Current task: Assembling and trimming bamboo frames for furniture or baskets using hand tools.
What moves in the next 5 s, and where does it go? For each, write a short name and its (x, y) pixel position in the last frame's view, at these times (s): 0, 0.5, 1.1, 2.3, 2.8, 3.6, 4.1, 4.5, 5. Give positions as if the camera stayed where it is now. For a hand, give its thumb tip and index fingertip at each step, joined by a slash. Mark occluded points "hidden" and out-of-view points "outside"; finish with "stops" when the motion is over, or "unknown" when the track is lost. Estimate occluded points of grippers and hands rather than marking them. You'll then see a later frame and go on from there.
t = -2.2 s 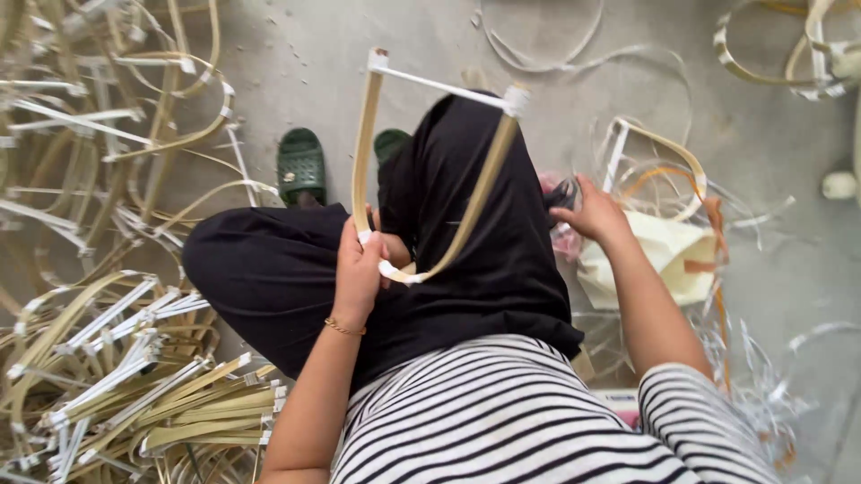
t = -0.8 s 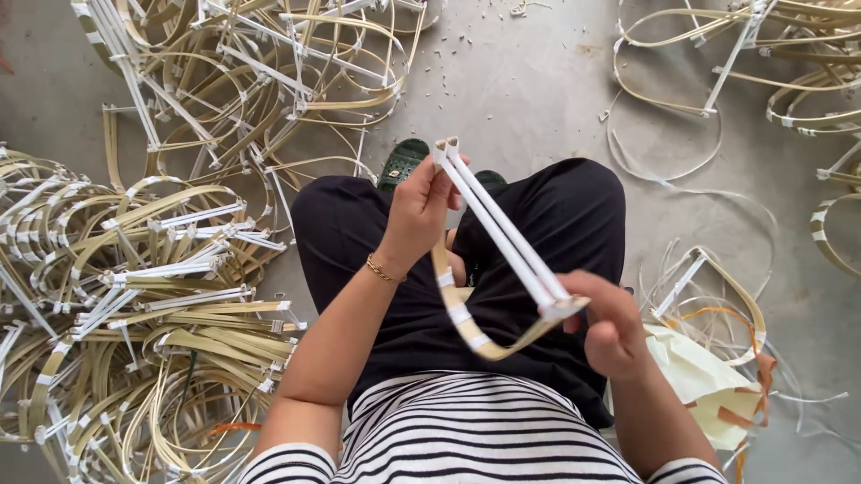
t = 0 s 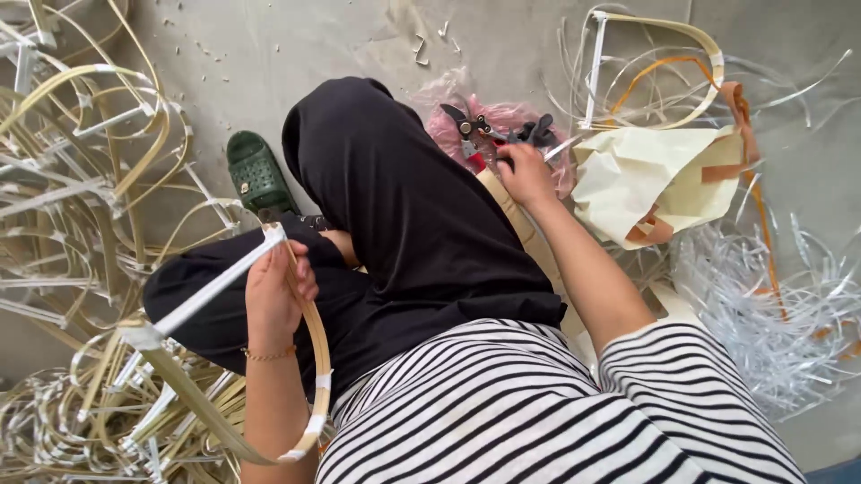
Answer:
U-shaped bamboo frame with white crossbar: (235, 343) (262, 330) (284, 356) (323, 468) (327, 468) (265, 273) (286, 297) (321, 286) hidden
red-handled pruning shears: (474, 138) (471, 134) (478, 102) (399, 239) (365, 279) hidden hidden hidden hidden
left hand: (275, 244)/(300, 251) (286, 237)/(311, 244) (294, 258)/(322, 261) (276, 363)/(262, 337) (282, 367)/(263, 339) (168, 309)/(126, 283) (169, 319)/(152, 283) (213, 299)/(226, 286) (198, 263)/(191, 264)
right hand: (498, 166)/(499, 154) (487, 144)/(498, 128) (488, 118)/(498, 107) (416, 287)/(388, 248) (373, 311)/(360, 285) (506, 136)/(507, 109) (363, 263)/(333, 240) (364, 244)/(341, 236) (372, 216)/(362, 182)

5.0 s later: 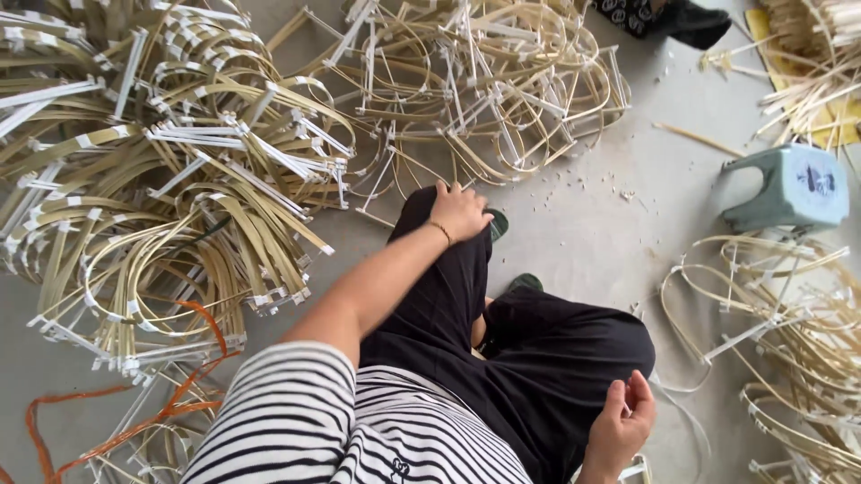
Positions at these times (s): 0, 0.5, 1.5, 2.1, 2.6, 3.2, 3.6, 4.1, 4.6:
left hand: (490, 221)/(474, 209) (486, 206)/(470, 197) (519, 246)/(518, 208) (534, 261)/(537, 229) (528, 267)/(535, 235) (552, 298)/(572, 276) (551, 303)/(570, 282) (556, 277)/(570, 252) (541, 195)/(526, 187)
right hand: (624, 384)/(637, 372) (600, 382)/(624, 376) (584, 375)/(596, 369) (583, 384)/(591, 381) (587, 390)/(596, 386) (583, 384)/(591, 382) (592, 376)/(601, 373) (619, 395)/(627, 391) (672, 450)/(674, 444)

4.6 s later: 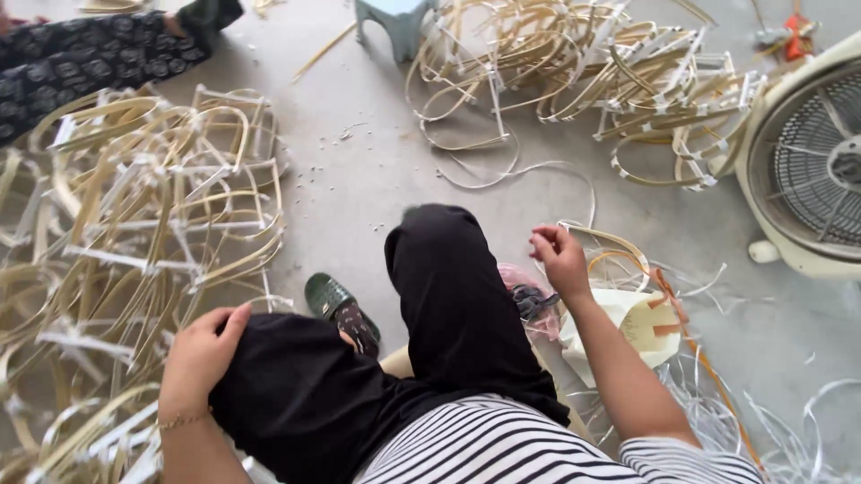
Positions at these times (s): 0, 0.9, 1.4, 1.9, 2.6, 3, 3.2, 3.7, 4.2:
U-shaped bamboo frame with white crossbar: hidden hidden hidden hidden (331, 188) (341, 198) (329, 186) (239, 178) (263, 186)
tangled bunch of bamboo frames: (673, 101) (673, 101) (625, 117) (520, 169) (514, 212) stops
right hand: (535, 238)/(533, 231) (645, 127)/(670, 168) (620, 119)/(634, 134) (505, 233)/(507, 241) (433, 197)/(432, 191) (401, 251)/(397, 245) (387, 233)/(385, 226) (353, 202)/(340, 209) (321, 156)/(316, 135)

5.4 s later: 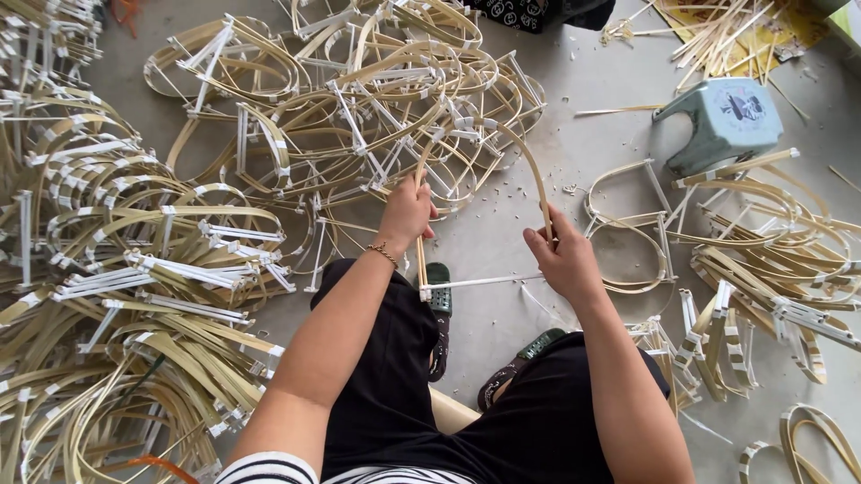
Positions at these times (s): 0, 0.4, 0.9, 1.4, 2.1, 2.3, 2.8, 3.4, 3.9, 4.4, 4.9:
U-shaped bamboo frame with white crossbar: (482, 204) (485, 205) (491, 213) (502, 213) (514, 223) (514, 220) (505, 210) (505, 212) (502, 209) (545, 200) (562, 223)
left hand: (426, 185)/(426, 172) (430, 184)/(431, 174) (448, 187)/(452, 181) (461, 185)/(458, 181) (472, 191)/(467, 183) (472, 191)/(465, 179) (471, 191)/(464, 185) (465, 190)/(462, 176) (460, 184)/(462, 182) (482, 209)/(488, 206) (486, 222)/(487, 219)
right hand: (526, 233)/(543, 204) (529, 235)/(546, 204) (551, 241)/(563, 213) (567, 240)/(581, 219) (579, 239)/(595, 222) (579, 238)/(596, 224) (571, 236)/(588, 212) (559, 244)/(583, 215) (540, 253)/(570, 221) (567, 270)/(603, 246) (565, 291)/(597, 272)

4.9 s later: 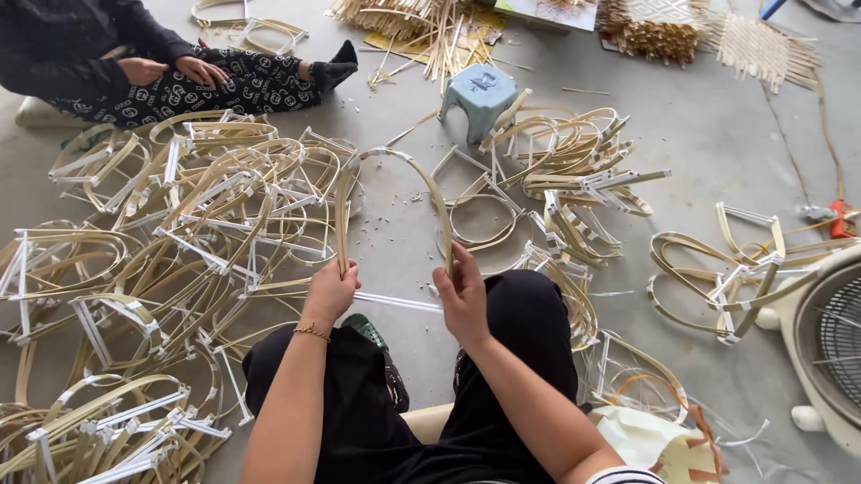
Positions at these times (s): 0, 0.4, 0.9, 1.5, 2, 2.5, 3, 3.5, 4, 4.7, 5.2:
U-shaped bamboo frame with white crossbar: (394, 229) (402, 256) (403, 273) (416, 291) (391, 299) (380, 301) (379, 298) (384, 302) (377, 302) (374, 306) (368, 307)
left hand: (354, 268)/(355, 265) (366, 280)/(366, 272) (361, 302)/(360, 287) (365, 305)/(364, 287) (338, 277)/(351, 269) (321, 282)/(339, 277) (329, 283)/(338, 282) (321, 284)/(341, 287) (337, 289)/(353, 290) (332, 292)/(343, 301) (326, 289)/(339, 303)
right hand: (435, 271)/(447, 242) (442, 318)/(450, 280) (463, 327)/(456, 296) (486, 292)/(468, 282) (451, 292)/(431, 294) (436, 288)/(414, 297) (425, 289)/(417, 279) (518, 227)/(528, 223) (400, 279)/(392, 257) (384, 274)/(383, 267) (388, 270)/(383, 267)

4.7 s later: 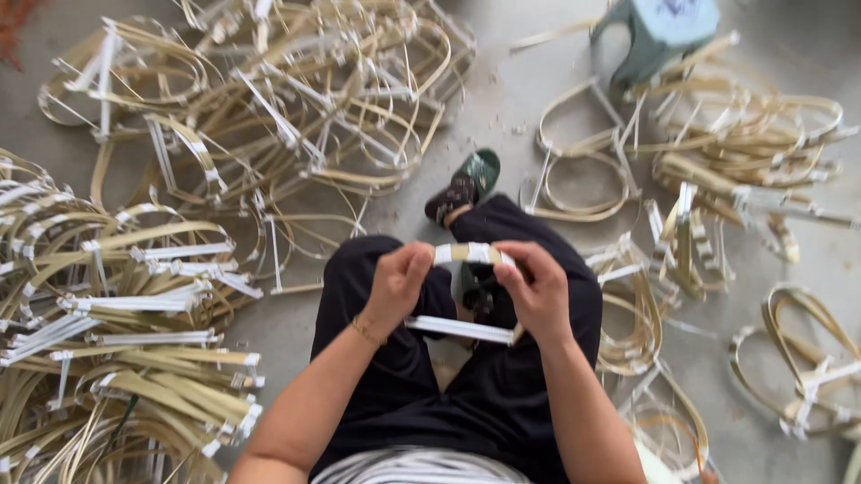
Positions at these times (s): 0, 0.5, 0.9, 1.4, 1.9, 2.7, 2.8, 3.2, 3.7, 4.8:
U-shaped bamboo frame with white crossbar: (467, 289) (460, 286) (468, 282) (458, 284) (468, 228) (494, 271) (494, 269) (490, 264) (492, 270) (527, 256)
left hand: (426, 251)/(433, 261) (421, 244)/(428, 260) (420, 239)/(430, 260) (408, 235)/(416, 258) (491, 286)/(496, 267) (493, 257)/(486, 255) (487, 255)/(482, 256) (460, 245)/(475, 229) (454, 243)/(465, 251) (490, 362)/(465, 344)
right hand: (495, 262)/(496, 248) (502, 260)/(496, 247) (499, 247)/(494, 235) (494, 247)/(490, 236) (496, 261)/(489, 251) (496, 279)/(509, 248) (495, 278)/(508, 249) (526, 258)/(530, 236) (569, 266)/(553, 258) (600, 274)/(550, 260)

